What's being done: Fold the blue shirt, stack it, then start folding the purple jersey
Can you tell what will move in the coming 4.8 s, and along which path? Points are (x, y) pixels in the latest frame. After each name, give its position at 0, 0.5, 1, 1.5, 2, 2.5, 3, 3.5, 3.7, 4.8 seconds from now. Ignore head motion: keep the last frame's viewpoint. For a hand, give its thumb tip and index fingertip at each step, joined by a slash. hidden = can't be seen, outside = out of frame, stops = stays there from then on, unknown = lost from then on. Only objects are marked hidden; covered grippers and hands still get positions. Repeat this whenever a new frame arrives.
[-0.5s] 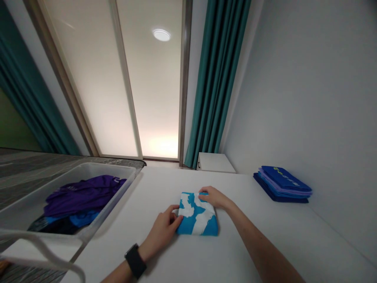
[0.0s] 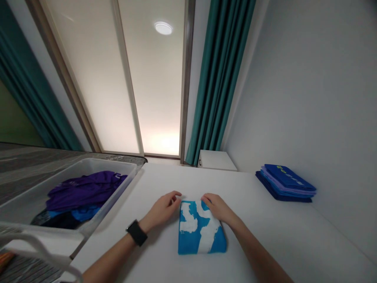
light blue shirt with white print: (201, 227) (202, 227) (200, 226) (201, 228) (200, 229) (200, 227) (198, 226) (200, 220) (198, 213) (197, 196)
left hand: (182, 200)/(182, 199) (190, 201)/(187, 205) (185, 195)/(185, 203) (188, 198)/(183, 206) (188, 201)/(183, 207) (188, 198)/(184, 205) (187, 199)/(184, 206) (181, 200)/(178, 208) (180, 198)/(176, 207) (185, 211)/(196, 204)
right hand: (202, 198)/(204, 207) (204, 196)/(203, 202) (204, 195)/(204, 202) (201, 194)/(202, 202) (199, 197)/(201, 201) (200, 194)/(200, 200) (191, 218)/(193, 202) (195, 217)/(189, 199) (195, 209)/(188, 195) (215, 211)/(203, 200)

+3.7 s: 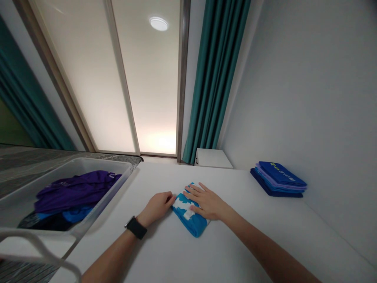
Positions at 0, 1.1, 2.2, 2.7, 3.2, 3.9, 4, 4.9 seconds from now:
light blue shirt with white print: (193, 211) (192, 194) (193, 195) (194, 195) (193, 196) stops
left hand: (175, 196)/(171, 205) (180, 209)/(191, 202) (192, 210)/(198, 200) (195, 207)/(199, 203) (193, 205)/(197, 200) (191, 212)/(198, 203) (191, 215)/(199, 202) (187, 210)/(194, 202)
right hand: (190, 207)/(183, 194) (210, 209)/(198, 198) (205, 205)/(200, 202) (204, 211)/(200, 201) (204, 212)/(199, 200) (203, 220)/(197, 211) (207, 219)/(200, 213) (209, 215)/(202, 211)

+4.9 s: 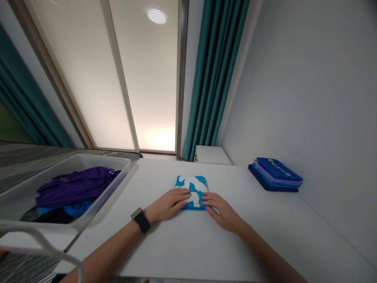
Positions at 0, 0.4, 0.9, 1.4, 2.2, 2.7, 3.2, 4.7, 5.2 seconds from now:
left hand: (186, 203)/(193, 196) (178, 172)/(180, 171) (183, 176)/(187, 176) (186, 178)/(190, 174) (204, 202)/(202, 183) (203, 203)/(203, 183) (204, 198)/(204, 184) (178, 193)/(179, 181) (184, 213)/(190, 189)
right hand: (207, 208)/(200, 205) (204, 175)/(201, 171) (198, 175)/(195, 172) (210, 168)/(201, 167) (213, 169)/(201, 166) (212, 182)/(202, 175) (214, 179)/(203, 173) (201, 183)/(198, 178) (197, 190)/(196, 180)

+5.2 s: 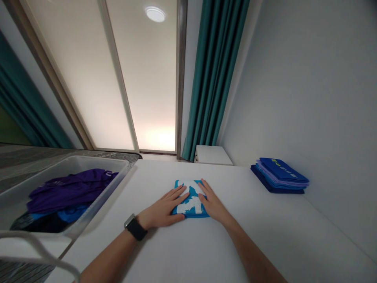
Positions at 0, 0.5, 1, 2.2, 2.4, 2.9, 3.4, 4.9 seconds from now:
light blue shirt with white print: (191, 199) (190, 199) (191, 199) (189, 199) (187, 199) (183, 207) (186, 207) (187, 206)
left hand: (183, 219)/(190, 193) (180, 212)/(188, 195) (182, 201)/(185, 185) (168, 186)/(170, 177) (167, 186)/(170, 181) (163, 223)/(161, 217) (164, 224)/(163, 220) (155, 222)/(161, 213)
right hand: (198, 194)/(196, 183) (197, 195)/(196, 183) (199, 190)/(198, 181) (202, 195)/(197, 183) (199, 191)/(193, 181) (186, 185)/(180, 180) (189, 189)/(186, 190) (204, 224)/(196, 210)

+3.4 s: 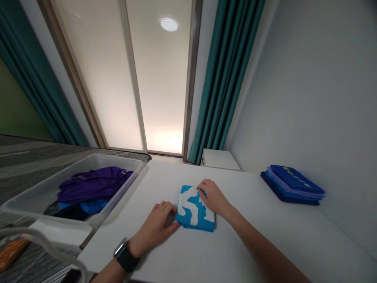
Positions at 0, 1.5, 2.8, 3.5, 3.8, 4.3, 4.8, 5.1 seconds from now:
light blue shirt with white print: (196, 208) (197, 207) (198, 206) (196, 203) (192, 199) (188, 192) stops
left hand: (176, 222)/(175, 218) (168, 219)/(173, 211) (202, 220)/(207, 204) (198, 226)/(210, 214) (177, 214)/(192, 209) (181, 207)/(186, 189) (179, 205)/(189, 194) (180, 205)/(190, 195)
right hand: (199, 191)/(197, 191) (214, 227)/(207, 211) (221, 229)/(210, 223) (226, 217)/(219, 212) (225, 216)/(218, 206) (217, 217)/(208, 205) (204, 205)/(198, 199) (206, 205)/(200, 202)

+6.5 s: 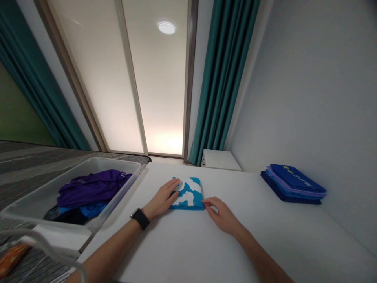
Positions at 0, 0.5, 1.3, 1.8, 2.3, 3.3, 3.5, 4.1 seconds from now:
left hand: (177, 192)/(181, 181) (196, 200)/(194, 183) (178, 194)/(181, 183) (176, 196)/(177, 181) (164, 184)/(166, 177) (199, 211)/(200, 202) (199, 213)/(199, 200) (189, 204)/(194, 197)
right hand: (208, 207)/(201, 204) (208, 206)/(202, 204) (210, 201)/(204, 200) (190, 191)/(187, 183) (210, 185)/(207, 179) (205, 190)/(203, 188) (203, 191)/(201, 189) (202, 189)/(200, 184)

